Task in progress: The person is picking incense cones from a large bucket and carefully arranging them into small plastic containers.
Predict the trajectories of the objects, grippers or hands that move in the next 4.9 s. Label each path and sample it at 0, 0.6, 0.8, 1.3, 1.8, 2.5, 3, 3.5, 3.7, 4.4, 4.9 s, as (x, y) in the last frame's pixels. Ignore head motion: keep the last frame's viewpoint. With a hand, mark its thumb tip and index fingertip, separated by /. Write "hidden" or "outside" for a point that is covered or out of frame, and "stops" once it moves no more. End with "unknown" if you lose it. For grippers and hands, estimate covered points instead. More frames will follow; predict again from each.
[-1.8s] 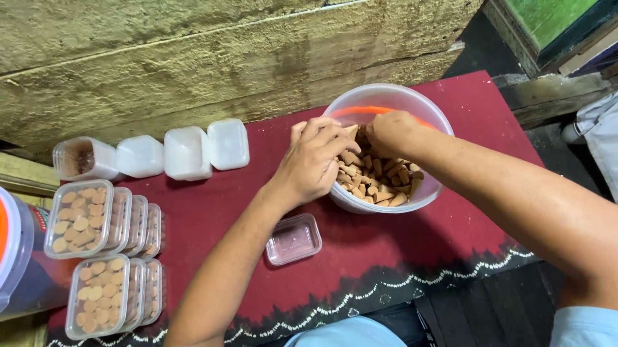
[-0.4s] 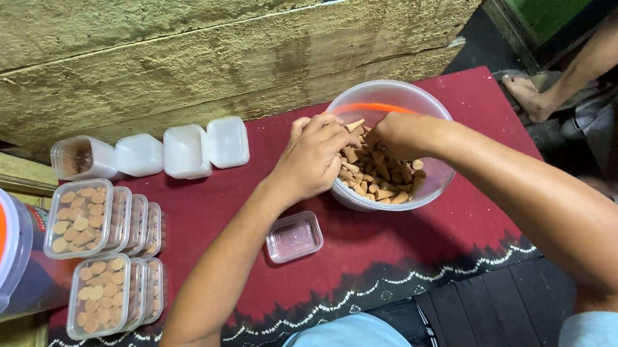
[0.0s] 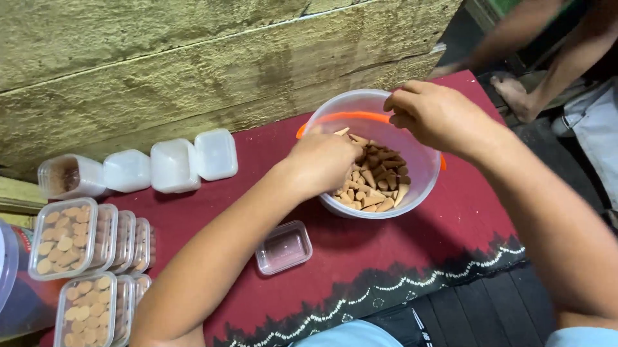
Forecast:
small bunch of brown incense cones: hidden (395, 112) (393, 115) (392, 116) (399, 110) (321, 253) (277, 246) hidden hidden hidden (282, 237)
brown incense cone: hidden hidden hidden hidden (340, 130) (257, 254) (259, 253) hidden hidden hidden hidden
left hand: (352, 163)/(354, 158) (353, 162)/(363, 152) (353, 164)/(362, 155) (363, 157)/(368, 152) (339, 136)/(347, 125) (254, 262)/(263, 251) (266, 257)/(274, 246) (269, 245)/(266, 246) (268, 239)/(265, 241) (256, 248)/(262, 231) (257, 247)/(260, 228)
right hand: (392, 124)/(401, 114) (385, 116)/(386, 105) (385, 119)/(388, 108) (384, 120)/(393, 114) (392, 111)/(388, 94) (328, 254)/(308, 241) (270, 255)/(267, 237) (290, 251)/(287, 247) (292, 251)/(291, 248) (278, 242)/(281, 242) (285, 243)/(288, 233)

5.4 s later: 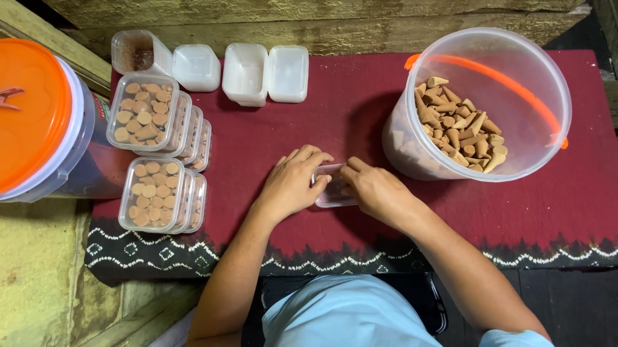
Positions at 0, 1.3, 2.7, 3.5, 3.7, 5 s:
small bunch of brown incense cones: hidden hidden (359, 164) (336, 179) stops
left hand: (325, 181)/(329, 162) (319, 173)/(329, 170) (349, 171)/(355, 160) (321, 175)/(330, 169) (322, 174)/(331, 168) (449, 115)/(444, 114)
right hand: (350, 193)/(350, 189) (349, 184)/(344, 180) (364, 168)/(362, 148) (352, 179)/(353, 181) (353, 179)/(354, 181) (448, 121)/(445, 115)

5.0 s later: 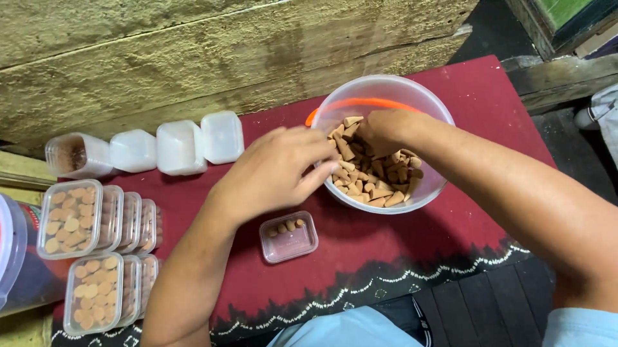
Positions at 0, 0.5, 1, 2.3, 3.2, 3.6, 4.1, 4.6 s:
brown incense cone: hidden hidden (394, 117) (285, 235) hidden hidden (282, 238) (282, 238)
left hand: (334, 168)/(335, 165) (361, 143)/(358, 139) (367, 134)/(365, 135) (262, 253)/(264, 247) (271, 245)/(268, 234) (264, 237)/(258, 236) (244, 216)/(243, 216) (306, 159)/(301, 153)
right hand: (377, 148)/(374, 141) (416, 127)/(416, 127) (414, 139)/(406, 124) (294, 245)/(293, 241) (287, 238)/(285, 236) (282, 240)/(283, 235) (330, 223)/(362, 235) (376, 164)/(370, 158)

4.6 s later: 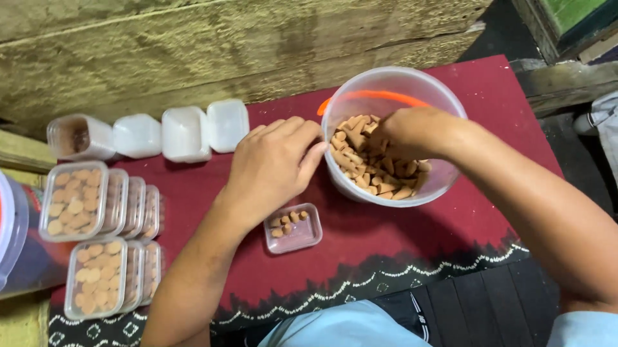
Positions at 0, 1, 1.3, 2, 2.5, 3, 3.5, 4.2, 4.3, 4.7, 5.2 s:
brown incense cone: hidden hidden hidden hidden (282, 222) hidden hidden (293, 224) stops
brown incense cone: hidden hidden hidden (430, 105) (320, 222) hidden hidden (304, 223) stops
left hand: (323, 147)/(317, 141) (384, 136)/(377, 141) (377, 145)/(376, 143) (351, 135)/(359, 120) (271, 236)/(270, 226) (292, 233)/(288, 229) (291, 231)/(290, 221) (283, 228)/(275, 232) (289, 225)/(280, 227) (357, 147)/(351, 142) (365, 135)/(358, 132)
right hand: (388, 157)/(381, 152) (426, 124)/(426, 111) (429, 123)/(431, 113) (438, 123)/(439, 111) (331, 227)/(322, 222) (310, 228)/(311, 225) (310, 223)/(311, 222) (382, 217)/(402, 222) (422, 164)/(428, 169) (391, 130)/(390, 127) (381, 133)/(391, 129)

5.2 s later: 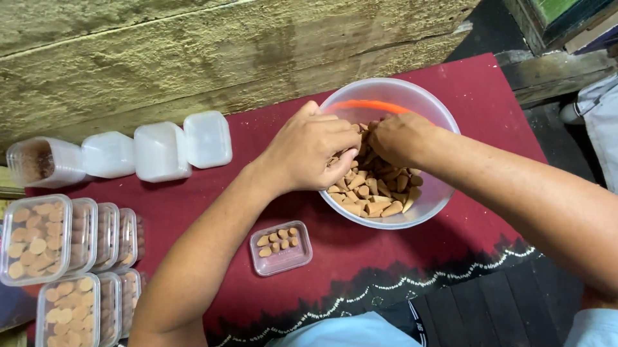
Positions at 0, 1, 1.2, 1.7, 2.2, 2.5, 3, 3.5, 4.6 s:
brown incense cone: hidden hidden hidden (372, 124) (360, 128) (295, 153) (216, 266) (259, 266) hidden
brown incense cone: hidden hidden hidden hidden (384, 135) (393, 127) (274, 282) hidden hidden
left hand: (353, 157)/(346, 154) (351, 154)/(349, 153) (350, 156)/(348, 153) (371, 156)/(381, 112) (363, 139)/(363, 122) (301, 162)/(303, 142) (217, 271)/(217, 258) (260, 275)/(262, 263) (248, 263)/(246, 258)
right hand: (371, 141)/(381, 136) (383, 155)/(395, 155) (382, 156)/(393, 158) (370, 137)/(383, 138) (379, 127)/(373, 141) (395, 127)/(373, 124) (292, 301)/(283, 299) (279, 266)/(278, 261) (276, 265)/(271, 259)

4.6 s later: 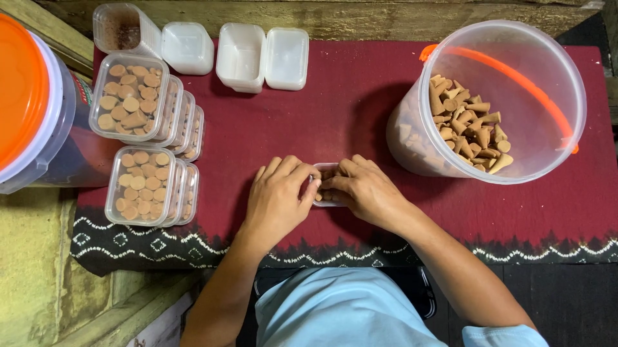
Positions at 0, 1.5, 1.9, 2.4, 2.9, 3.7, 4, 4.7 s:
large clear bucket with orange handle: (492, 103) (507, 106) stops
brown incense cone: hidden hidden hidden hidden hidden (446, 93) (366, 177) hidden
brown incense cone: hidden hidden hidden (553, 80) (578, 72) (611, 90) (548, 90) hidden
left hand: (315, 185)/(313, 180) (473, 100)/(482, 103) (455, 111)/(450, 112) (469, 122)/(459, 120) (457, 124)/(451, 123) (444, 103)/(455, 90) (365, 183)/(370, 176) (341, 196)/(336, 204)
right hand: (334, 197)/(332, 190) (479, 122)/(484, 139) (537, 94)/(539, 92) (554, 86)/(554, 77) (586, 73)/(582, 64) (612, 96)/outside (546, 102)/(542, 94) (458, 248)/(448, 232)

